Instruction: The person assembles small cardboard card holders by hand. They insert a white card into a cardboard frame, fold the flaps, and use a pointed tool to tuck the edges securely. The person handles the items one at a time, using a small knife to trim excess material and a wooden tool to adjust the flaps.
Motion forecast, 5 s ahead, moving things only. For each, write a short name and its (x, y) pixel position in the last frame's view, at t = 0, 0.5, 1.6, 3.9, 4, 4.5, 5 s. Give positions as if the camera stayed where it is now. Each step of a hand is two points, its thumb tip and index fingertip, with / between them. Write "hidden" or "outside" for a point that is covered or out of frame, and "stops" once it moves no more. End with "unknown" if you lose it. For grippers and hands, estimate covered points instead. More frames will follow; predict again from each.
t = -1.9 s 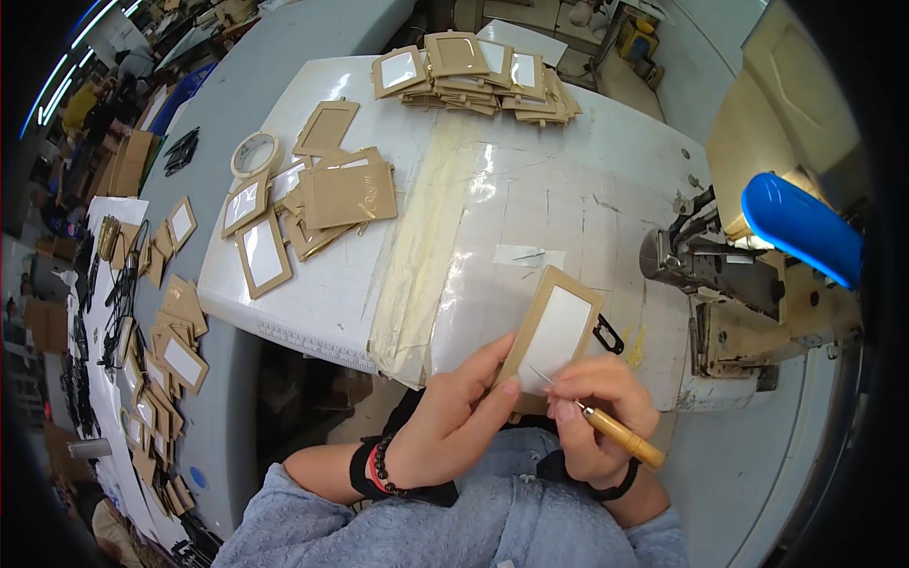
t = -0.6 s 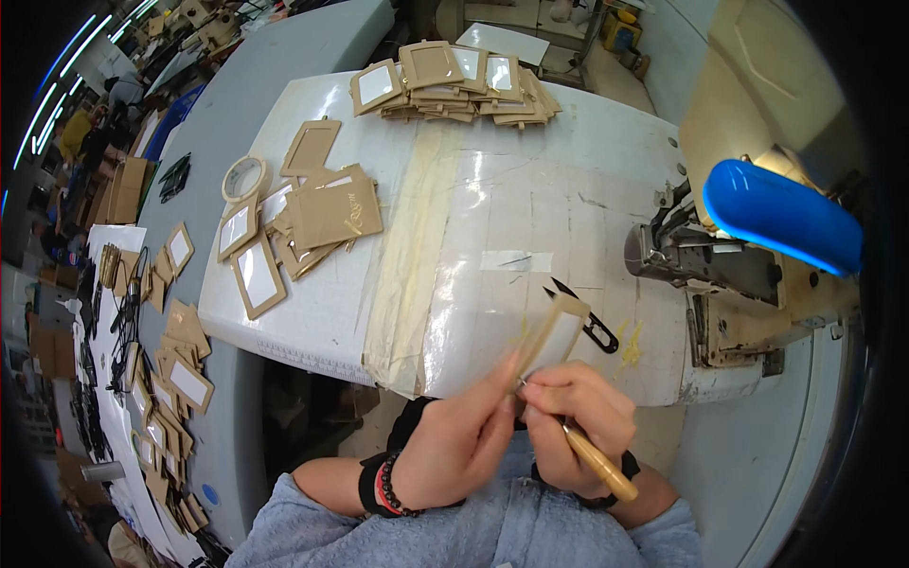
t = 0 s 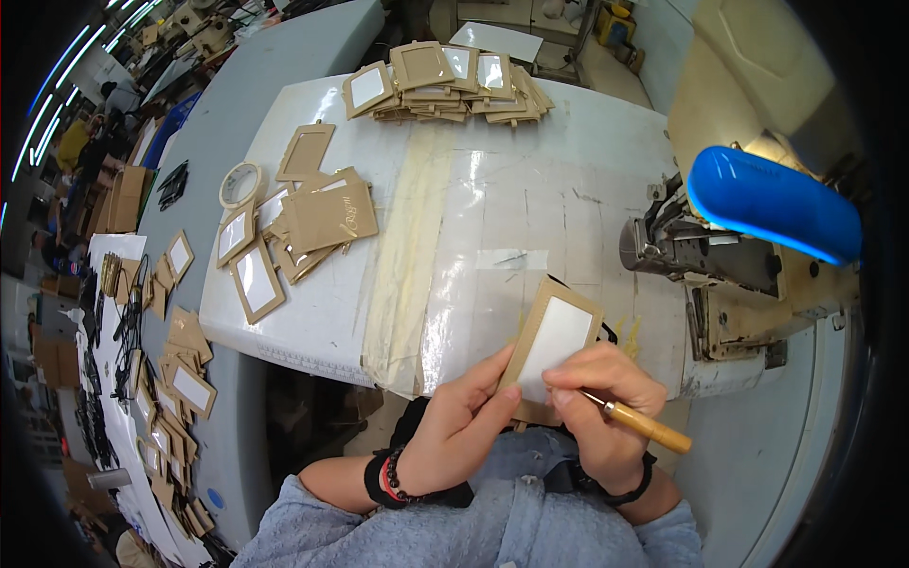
tan card holder with white window: (552, 346) (548, 344) (553, 341) (550, 417) (549, 411) (545, 426) (548, 417)
wooden-handled awl: (629, 416) (576, 456) (576, 452) (627, 415) (623, 419) (631, 426) (631, 416)
left hand: (515, 391)/(523, 338) (510, 399)/(519, 342) (509, 402)/(516, 341) (513, 388)/(543, 379) (511, 388)/(537, 378) (509, 384)/(541, 386) (522, 419)/(543, 382)
right hand: (564, 392)/(553, 381) (538, 414)/(545, 402) (538, 412)/(545, 401) (578, 419)/(578, 404) (576, 417)/(578, 406) (585, 430)/(586, 418) (582, 420)/(583, 408)

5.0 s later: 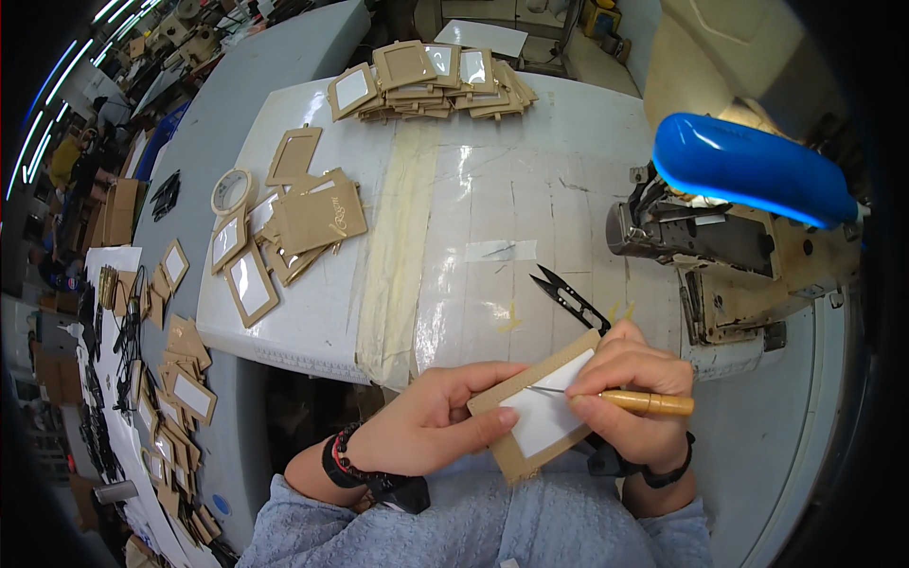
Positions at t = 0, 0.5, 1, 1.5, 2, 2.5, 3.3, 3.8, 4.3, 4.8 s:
tan card holder with white window: (541, 405) (536, 401) (540, 406) (537, 408) (538, 410) (533, 405) (534, 408) (531, 404) (527, 395) (532, 387)
wooden-handled awl: (625, 400) (620, 406) (620, 421) (618, 419) (612, 425) (601, 430) (612, 417) (606, 421) (544, 440) (621, 373)
left hand: (515, 408)/(536, 371) (509, 430)/(529, 374) (512, 437)/(536, 379) (513, 433)/(534, 377) (514, 435)/(533, 379) (505, 426)/(524, 374) (509, 428)/(529, 376) (503, 402)/(526, 375) (496, 383)/(510, 373) (505, 372)/(520, 359)
right hand: (575, 407)/(576, 394) (571, 412)/(573, 402) (569, 430)/(574, 417) (569, 422)/(574, 409) (564, 428)/(569, 414) (555, 418)/(559, 407) (567, 416)/(569, 402) (558, 413)/(564, 400) (536, 446)/(527, 432) (591, 341)/(585, 345)

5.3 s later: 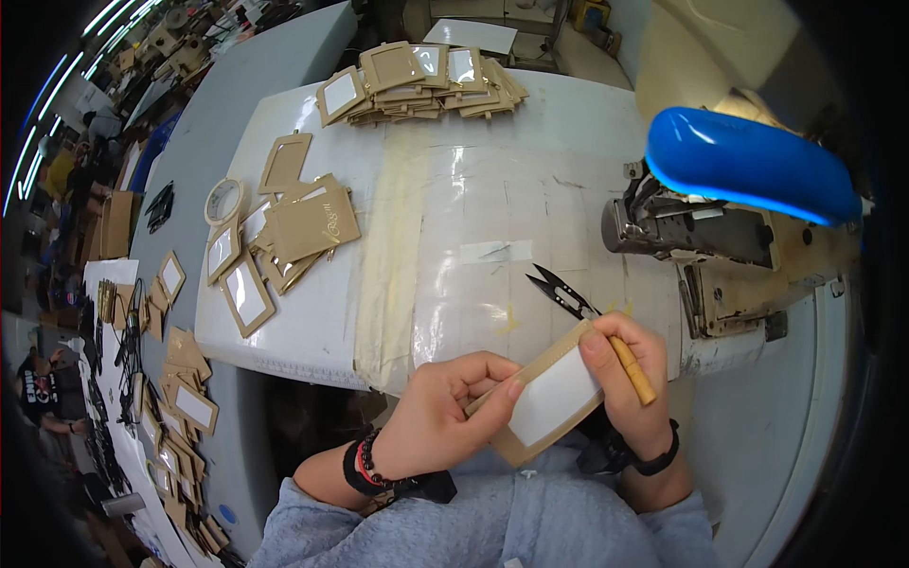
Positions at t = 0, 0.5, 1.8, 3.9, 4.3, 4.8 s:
tan card holder with white window: (545, 396) (561, 392) (581, 374) (560, 323) (567, 317) (545, 319)
wooden-handled awl: (626, 361) (631, 349) (646, 364) hidden hidden hidden
left hand: (510, 391)/(522, 382) (504, 417)/(523, 381) (548, 374)/(553, 360) (543, 362)/(542, 339) (548, 354)/(546, 339) (526, 325)/(526, 322)
right hand: (585, 339)/(579, 348) (592, 332)/(581, 337) (617, 322)/(611, 318) (600, 304)/(596, 296) (606, 303)/(601, 294) (612, 288)/(612, 266)

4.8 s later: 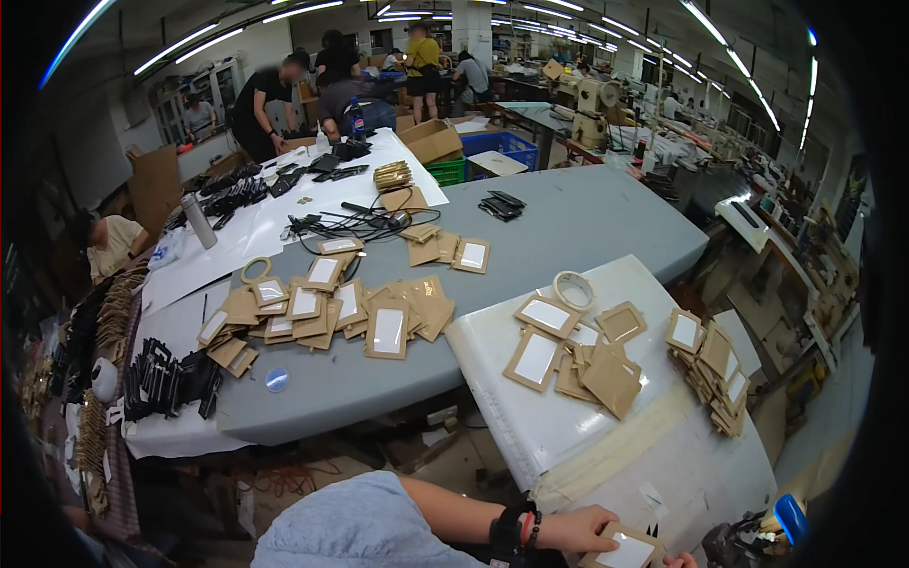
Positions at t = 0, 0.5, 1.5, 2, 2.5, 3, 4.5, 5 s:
tan card holder with white window: (623, 551) (620, 556) (618, 558) (617, 556) (616, 559) (611, 558) outside outside
left hand: (616, 544)/(611, 543) (628, 542)/(617, 546) (628, 542)/(613, 541) (615, 545)/(612, 544) (617, 554)/(616, 549) (607, 561)/(611, 549) outside/(613, 565) outside
right hand: (676, 561)/(682, 554) (662, 567)/(668, 562) (646, 567)/(651, 562) (635, 565)/(649, 563) (631, 565)/(647, 564) outside/(644, 566) outside outside

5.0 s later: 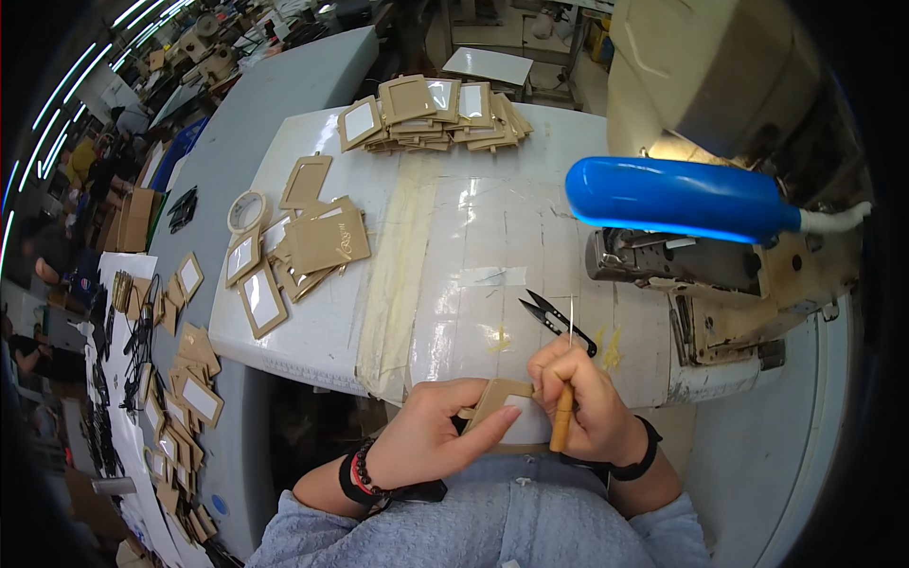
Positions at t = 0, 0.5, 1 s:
tan card holder with white window: (516, 417) (497, 419) (495, 410)
wooden-handled awl: (564, 402) (599, 359) (645, 296)
left hand: (511, 418)/(513, 404) (476, 397)/(483, 397) (464, 381)/(478, 381)
right hand: (534, 408)/(552, 397) (591, 354)/(589, 342) (647, 311)/(653, 290)

